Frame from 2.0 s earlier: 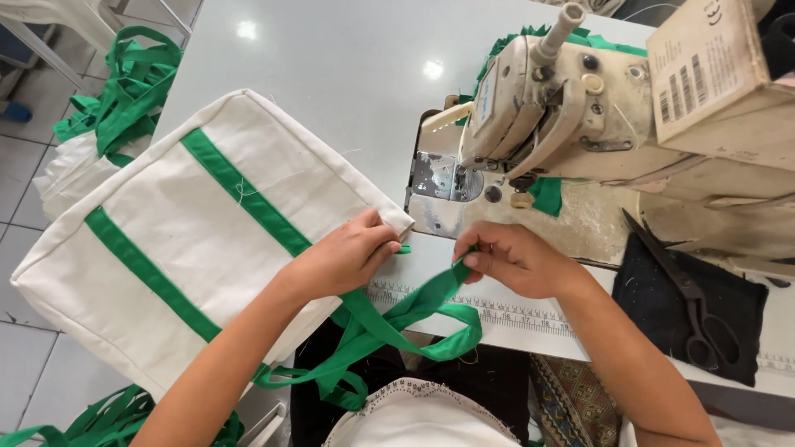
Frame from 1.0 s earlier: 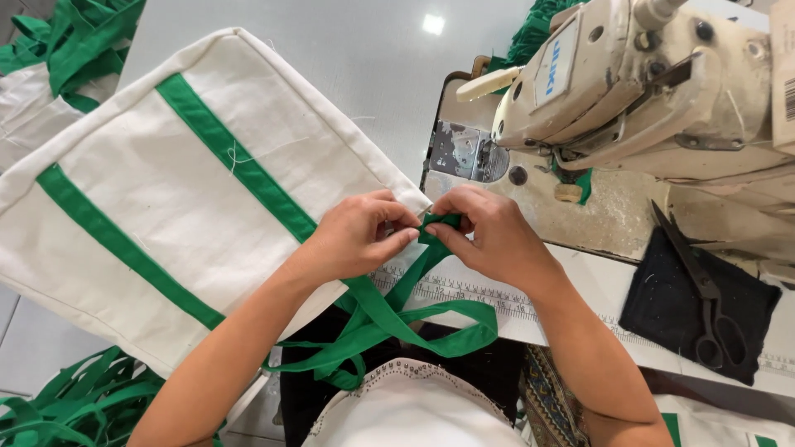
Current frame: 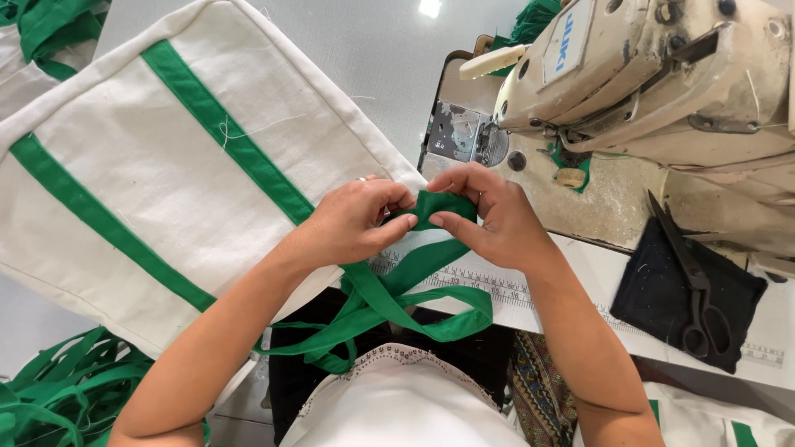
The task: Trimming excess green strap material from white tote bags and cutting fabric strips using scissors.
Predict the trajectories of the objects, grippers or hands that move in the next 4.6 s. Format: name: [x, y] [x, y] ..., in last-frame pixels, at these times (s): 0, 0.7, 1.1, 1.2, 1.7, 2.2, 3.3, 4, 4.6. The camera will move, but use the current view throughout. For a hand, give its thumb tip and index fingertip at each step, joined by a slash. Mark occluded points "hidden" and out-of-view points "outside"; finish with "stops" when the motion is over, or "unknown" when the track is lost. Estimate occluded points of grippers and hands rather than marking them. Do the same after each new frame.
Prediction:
green fabric strip: [445, 217] [447, 222] [453, 208] [455, 203] [459, 203] [442, 188] [430, 189] [443, 191] [455, 251]
left hand: [412, 218]/[397, 225] [410, 227]/[396, 228] [410, 224]/[396, 226] [410, 224]/[397, 226] [410, 223]/[399, 225] [406, 217]/[396, 220] [407, 218]/[404, 201] [439, 226]/[424, 203] [416, 263]/[411, 252]
right hand: [437, 216]/[433, 182] [444, 241]/[432, 192] [456, 210]/[447, 191] [456, 204]/[451, 184] [445, 204]/[439, 164] [434, 221]/[431, 200] [422, 226]/[418, 212] [439, 220]/[439, 208] [470, 249]/[470, 228]

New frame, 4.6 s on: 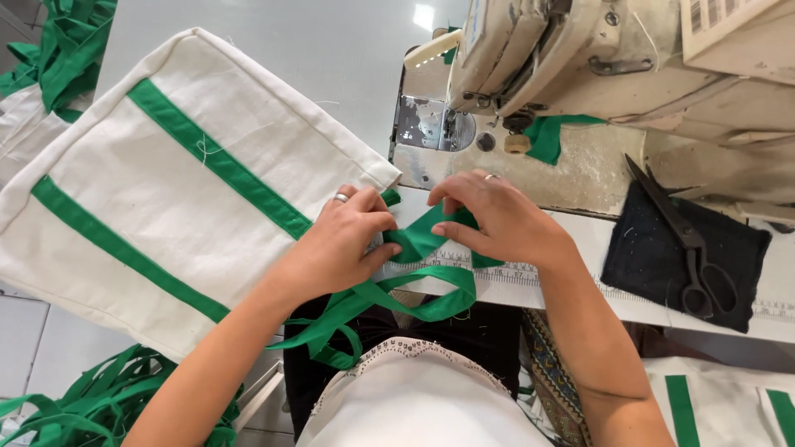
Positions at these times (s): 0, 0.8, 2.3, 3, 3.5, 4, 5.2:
green fabric strip: [425, 231] [444, 207] [484, 242] [465, 228] [467, 220] [460, 251] [451, 261]
black tailor's scissors: [689, 238] [689, 238] [689, 238] [689, 238] [689, 238] [689, 238] [522, 355]
left hand: [390, 247]/[384, 237] [407, 234]/[402, 225] [482, 222]/[481, 224] [474, 268]/[470, 269] [480, 244]/[485, 242] [466, 237]/[460, 251] [483, 231]/[468, 240]
right hand: [436, 226]/[436, 207] [418, 242]/[419, 222] [496, 246]/[496, 244] [512, 256]/[491, 243] [510, 260]/[489, 245] [684, 300]/[693, 273] [541, 411]/[549, 429]

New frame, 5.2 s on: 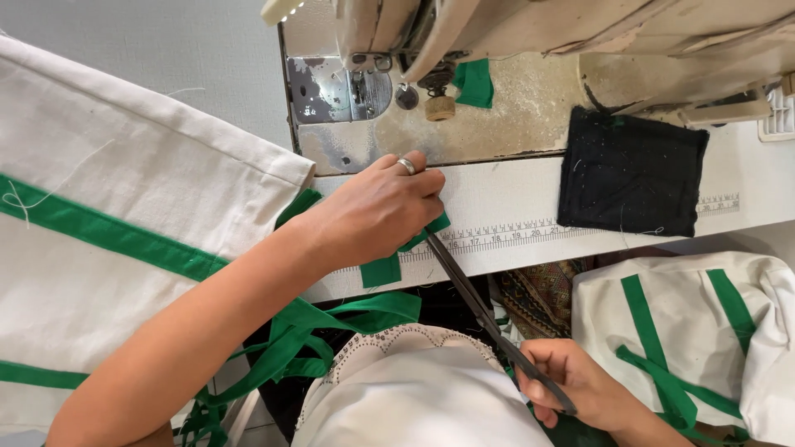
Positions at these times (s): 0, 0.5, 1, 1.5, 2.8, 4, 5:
green fabric strip: [397, 252] [394, 253] [393, 252] [394, 253] [392, 278] [444, 228] [436, 231]
black tailor's scissors: [494, 328] [479, 317] [476, 312] [477, 317] [560, 306] [624, 157] [633, 150]
left hand: [425, 209]/[411, 223] [421, 206]/[411, 220] [422, 205]/[412, 220] [424, 207]/[413, 222] [424, 210]/[410, 226] [420, 259]/[435, 250] [425, 262]/[432, 247]
right hand: [523, 384]/[533, 392] [499, 372]/[507, 377] [497, 368]/[503, 376] [497, 373]/[509, 381] [582, 376]/[587, 381] [629, 207]/[632, 190] [514, 207]/[477, 193]

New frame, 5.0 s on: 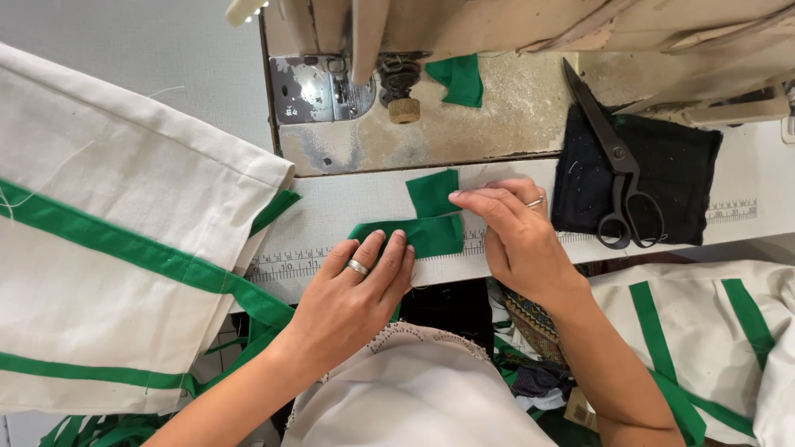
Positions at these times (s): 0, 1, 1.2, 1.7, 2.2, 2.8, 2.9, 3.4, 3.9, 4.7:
green fabric strip: [412, 237] [411, 240] [409, 240] [415, 240] [404, 243] [396, 242] [390, 242] [383, 242] [389, 240] [400, 251]
black tailor's scissors: [619, 156] [619, 170] [616, 229] [476, 370] [429, 343] [428, 337] [428, 335] [432, 332] [404, 280] [493, 175]
left hand: [401, 268]/[408, 253] [406, 274]/[408, 255] [405, 272]/[404, 261] [399, 272]/[402, 263] [387, 271]/[399, 264] [386, 267]/[395, 262] [386, 268]/[394, 263] [388, 267]/[394, 262] [386, 280]/[397, 266] [437, 284]/[431, 240]
right hand: [496, 214]/[456, 198] [624, 242]/[633, 228] [614, 298]/[631, 304] [514, 422]/[496, 434] [432, 402]/[439, 406] [437, 402]/[446, 413] [437, 398]/[445, 409] [435, 403]/[452, 409] [425, 319]/[450, 313] [471, 234]/[487, 228]

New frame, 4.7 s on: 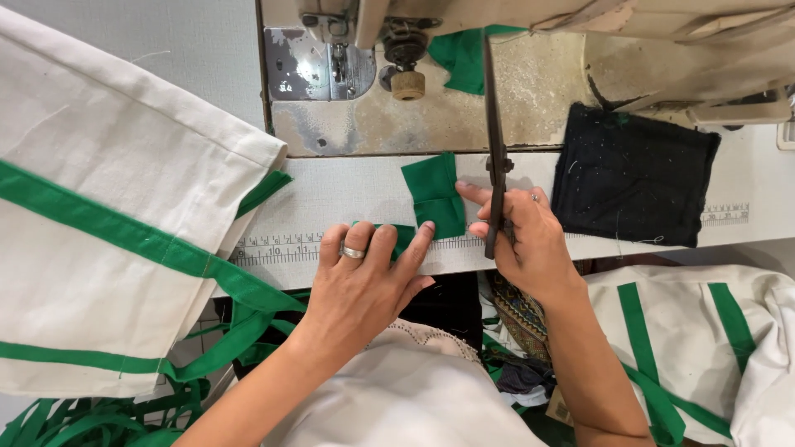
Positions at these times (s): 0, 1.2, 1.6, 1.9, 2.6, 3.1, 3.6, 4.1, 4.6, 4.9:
green fabric strip: [395, 238] [359, 237] [351, 230] [345, 196] [338, 199] [341, 199] [363, 217] [370, 213] [369, 215] [360, 215]
black tailor's scissors: [497, 161] [431, 204] [495, 183] [474, 193] [458, 183] [455, 199] [554, 180] [469, 369] [400, 295] [396, 291]
small green fabric square: [440, 217] [440, 217] [447, 221] [433, 226] [381, 235] [382, 237] [434, 196] stops
left hand: [432, 274]/[428, 229] [325, 251]/[322, 259] [321, 252]/[328, 236] [306, 237]/[316, 209] [297, 233]/[319, 201] [301, 235]/[321, 207] [316, 238]/[337, 218] [328, 242]/[345, 215] stops
right hand: [469, 225]/[485, 219] [419, 278]/[432, 269] [464, 252]/[475, 248] [451, 265]/[460, 261] [438, 264]/[443, 264] [439, 269]/[450, 263] [513, 247]/[522, 243] [525, 422]/[500, 437] [415, 379]/[409, 379] [402, 375]/[397, 374]

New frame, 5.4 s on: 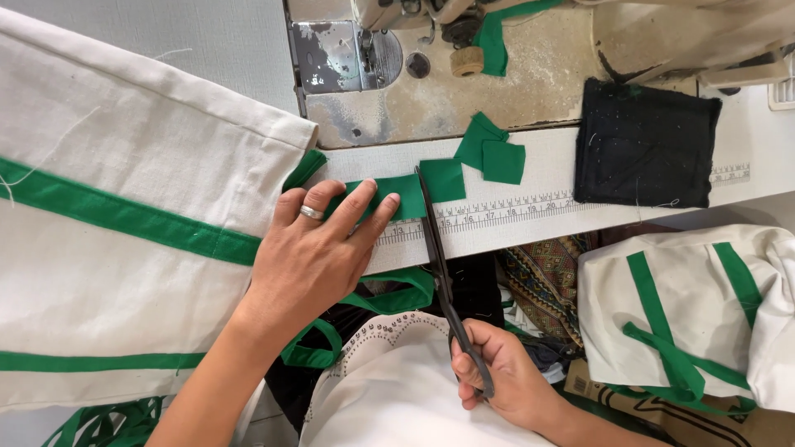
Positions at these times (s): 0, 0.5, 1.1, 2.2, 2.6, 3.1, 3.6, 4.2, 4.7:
green fabric strip: [383, 196] [409, 191] [428, 192] [424, 194] [419, 191] [404, 195] [399, 192] [441, 193] [443, 193]
black tailor's scissors: [442, 278] [488, 274] [531, 331] [439, 278] [443, 283] [444, 278] [486, 282] [518, 273] [505, 327]
small green fabric square: [443, 180] [488, 167] [487, 167] [487, 167] [487, 167] [487, 167] [504, 165] [530, 153] [530, 153]
small green fabric square: hidden hidden hidden hidden [445, 184] [445, 184] [461, 177] [490, 158] [489, 157]
left hand: [375, 227]/[392, 200] [381, 225]/[402, 204] [399, 227]/[406, 214] [400, 226]/[397, 215] [395, 224]/[396, 214] [394, 227]/[400, 214] [379, 224]/[383, 210] [408, 234]/[427, 209] [395, 228]/[423, 206]
right hand: [451, 353]/[460, 363] [500, 347]/[490, 353] [580, 381]/[560, 400] [451, 354]/[453, 360] [453, 360]/[463, 366] [458, 352]/[464, 360] [512, 364]/[497, 367] [548, 342]/[534, 351] [561, 380]/[534, 397]

